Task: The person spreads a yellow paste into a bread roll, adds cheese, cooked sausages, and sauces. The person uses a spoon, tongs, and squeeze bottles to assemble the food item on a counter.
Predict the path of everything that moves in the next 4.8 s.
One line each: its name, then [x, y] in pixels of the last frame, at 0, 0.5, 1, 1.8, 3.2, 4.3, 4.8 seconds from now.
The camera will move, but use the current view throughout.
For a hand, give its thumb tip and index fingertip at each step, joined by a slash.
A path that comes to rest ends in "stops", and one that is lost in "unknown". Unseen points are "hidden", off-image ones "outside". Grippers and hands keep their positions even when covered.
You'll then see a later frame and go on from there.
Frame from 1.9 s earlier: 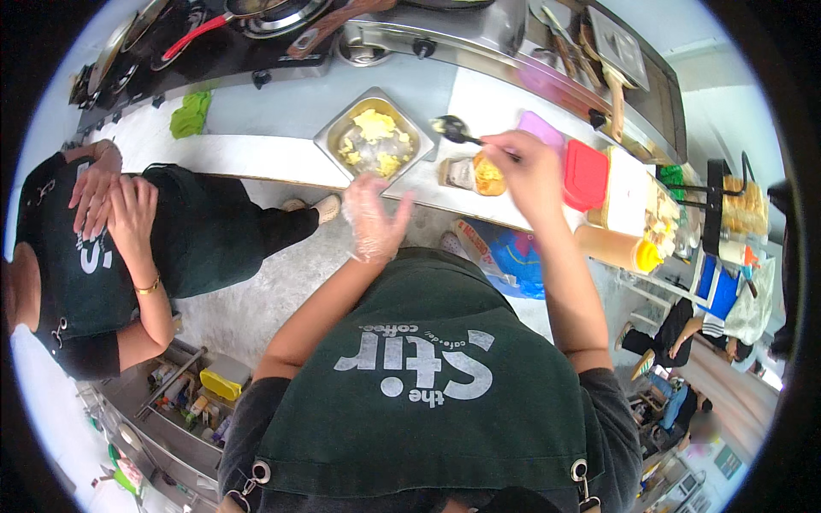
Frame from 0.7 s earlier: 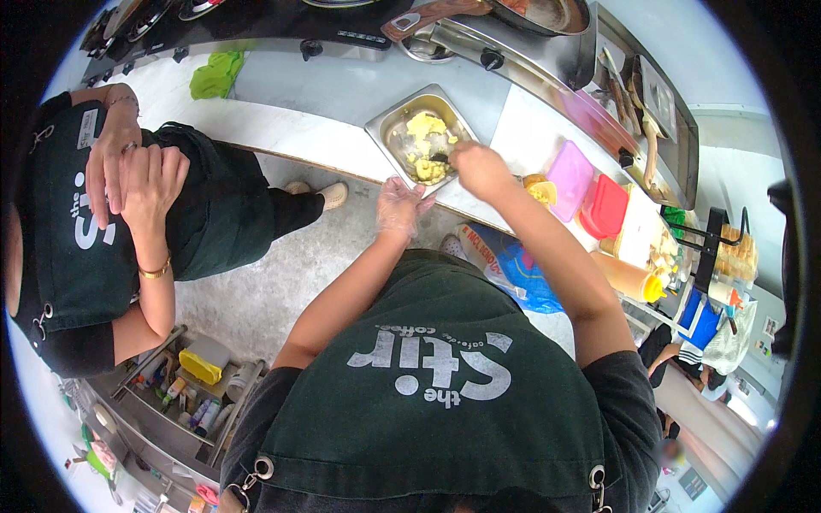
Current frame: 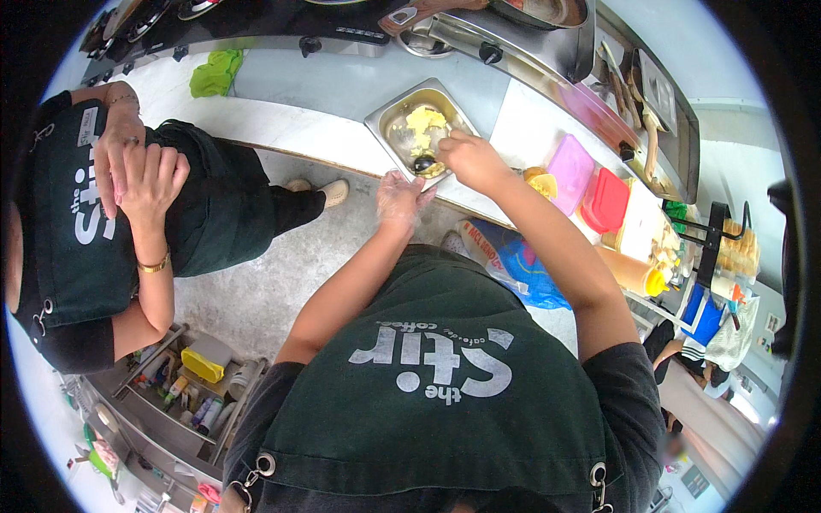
black spoon: [430, 160] [441, 162] [477, 138] [544, 190] [546, 189] [424, 146] [424, 146]
left hand: [422, 180]/[408, 175] [425, 177]/[411, 174] [429, 175]/[383, 151] [516, 214]/[519, 162] [523, 202]/[521, 142] [306, 182]/[286, 165] [318, 180]/[300, 166]
right hand: [454, 163]/[446, 163] [447, 160]/[441, 161] [493, 142]/[483, 141] [554, 218]/[550, 196] [560, 211]/[554, 197] [599, 95]/[597, 89] [612, 73]/[613, 60]

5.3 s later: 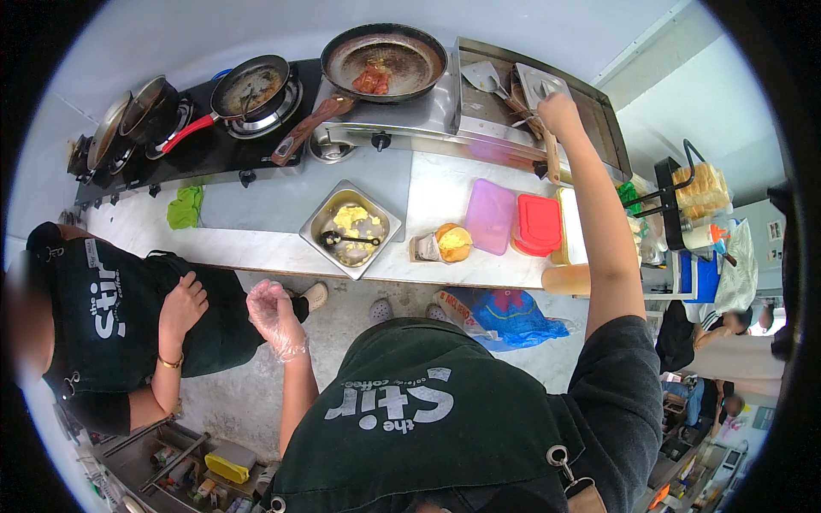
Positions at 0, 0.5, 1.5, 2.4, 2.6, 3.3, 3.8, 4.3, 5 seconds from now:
metal tongs: hidden hidden [437, 57] [412, 36] [430, 55] [420, 53] [431, 72] [460, 62] [427, 69]
single cooked sausage: hidden hidden hidden [391, 47] [394, 53] [413, 83] [421, 81] [419, 82] [420, 91]
left hand: [281, 290]/[267, 283] [289, 280]/[280, 277] [296, 273]/[288, 269] [291, 273]/[282, 270] [293, 272]/[285, 269] [294, 269]/[286, 267] [294, 266]/[285, 263] [306, 270]/[298, 266] [294, 286]/[286, 284]
right hand: [541, 103]/[545, 104] [542, 92]/[545, 94] [462, 60]/[467, 60] [428, 38]/[428, 35] [438, 54]/[434, 47] [439, 46]/[443, 44] [446, 68]/[449, 65] [477, 57]/[480, 52] [427, 49]/[420, 51]

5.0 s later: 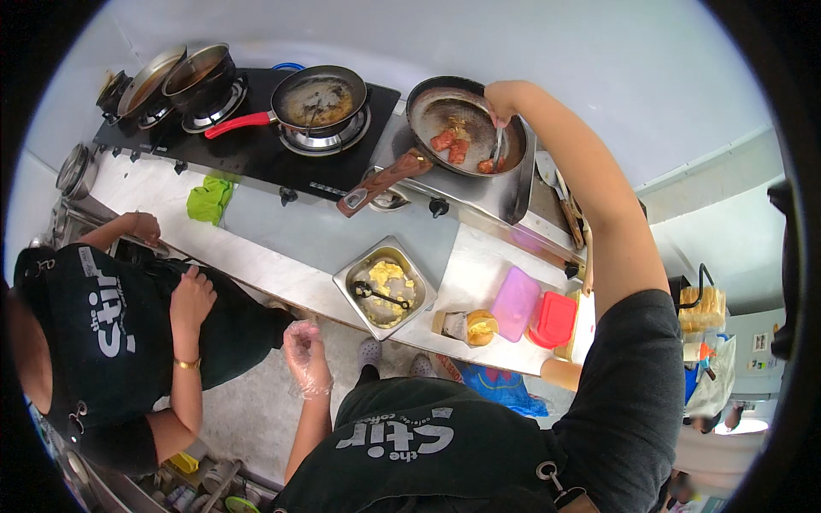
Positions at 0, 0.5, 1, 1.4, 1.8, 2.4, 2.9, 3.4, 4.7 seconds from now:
metal tongs: [499, 144] [556, 164] [507, 335] [496, 324] [495, 320] [497, 318] [499, 321] [564, 248] [530, 136]
single cooked sausage: [488, 165] [520, 155] [482, 314] [470, 307] [464, 304] [468, 304] [466, 303] [470, 309] [474, 314]
pair of cooked sausages: [450, 145] [450, 145] [450, 145] [450, 145] [450, 145] [450, 145] [450, 145] [450, 145] [496, 136]
left hand: [316, 331]/[308, 327] [371, 317]/[360, 304] [458, 338]/[456, 290] [464, 342]/[470, 286] [468, 336]/[467, 279] [468, 336]/[467, 280] [469, 337]/[467, 280] [463, 337]/[468, 285] [468, 341]/[470, 288]
right hand: [506, 124]/[497, 123] [581, 179]/[575, 169] [517, 344]/[517, 335] [506, 332]/[506, 324] [503, 327]/[505, 319] [515, 324]/[515, 317] [517, 328]/[516, 320] [570, 261]/[570, 249] [545, 140]/[543, 134]

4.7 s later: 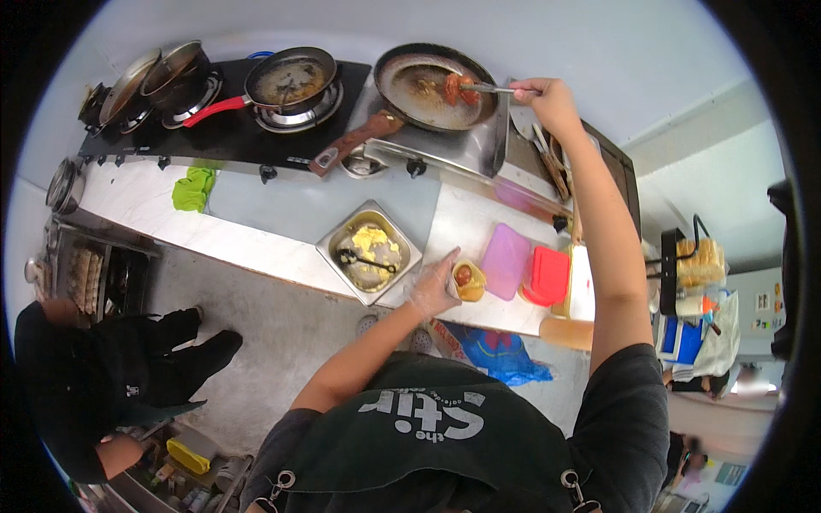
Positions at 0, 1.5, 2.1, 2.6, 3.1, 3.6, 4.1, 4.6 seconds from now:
metal tongs: [498, 88] [503, 280] [504, 286] [508, 285] [506, 277] [499, 288] [491, 279] [500, 277]
pair of cooked sausages: [460, 88] [478, 280] [480, 278] [485, 276] [474, 277] [475, 271] [475, 271] [485, 269]
right hand: [513, 91]/[511, 86] [523, 285]/[520, 275] [519, 293]/[518, 284] [528, 289]/[524, 281] [525, 277]/[521, 278] [511, 299]/[509, 292] [507, 288]/[502, 287] [514, 286]/[513, 278]

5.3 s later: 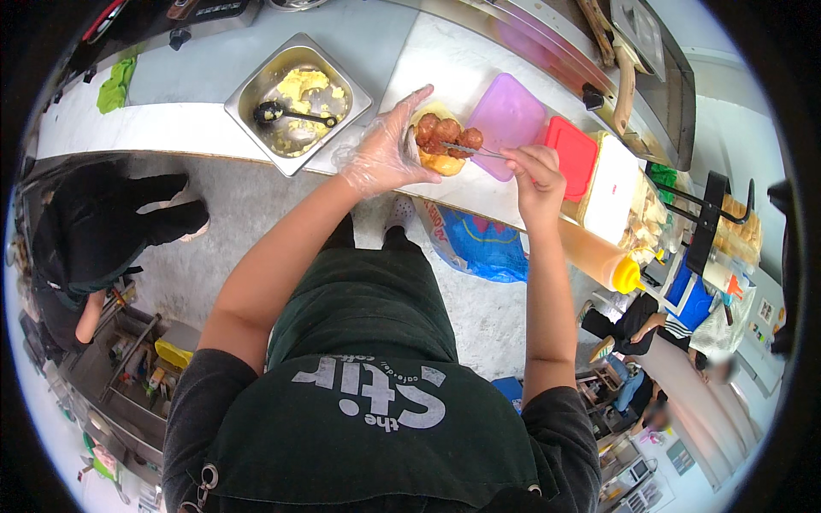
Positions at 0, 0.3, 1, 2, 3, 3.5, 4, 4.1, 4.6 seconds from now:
metal tongs: [480, 151] [481, 161] [472, 153] [496, 159] [462, 153] [448, 162] [457, 161] [454, 158] [467, 163]
right hand: [506, 162]/[505, 149] [504, 170]/[502, 156] [492, 160]/[492, 150] [525, 178]/[530, 161] [504, 170]/[500, 162] [472, 187]/[471, 177] [494, 181]/[488, 171] [494, 174]/[486, 163] [502, 182]/[504, 175]

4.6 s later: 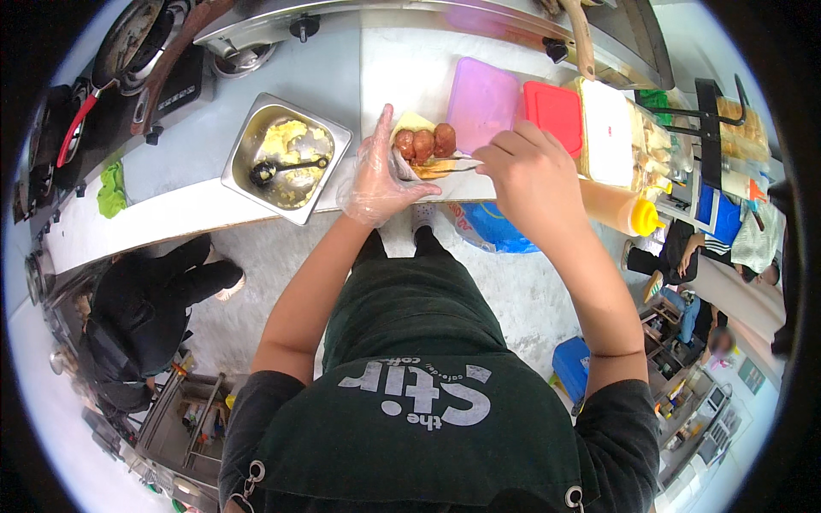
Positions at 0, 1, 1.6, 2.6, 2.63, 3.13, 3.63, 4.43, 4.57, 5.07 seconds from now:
black spoon: [285, 167] [285, 167] [279, 168] [326, 141] [331, 148] [302, 177] [364, 166] [452, 163] [455, 166] [447, 153]
metal tongs: [454, 164] outside hidden hidden hidden hidden hidden hidden hidden hidden
left hand: [439, 195]/[384, 108] [437, 204]/[376, 126] [292, 215]/[246, 209] [320, 195]/[315, 204] [320, 195]/[314, 204] [317, 196]/[317, 195] [334, 217]/[267, 198] [440, 193]/[392, 101] [442, 191]/[389, 103] [442, 184]/[387, 102]
right hand: [492, 171]/[492, 164] outside [307, 156]/[312, 145] [357, 143]/[354, 141] [360, 146]/[357, 144] [318, 173]/[321, 163] [394, 167]/[390, 164] [470, 156]/[472, 164] [471, 155]/[473, 165] [464, 149]/[471, 144]

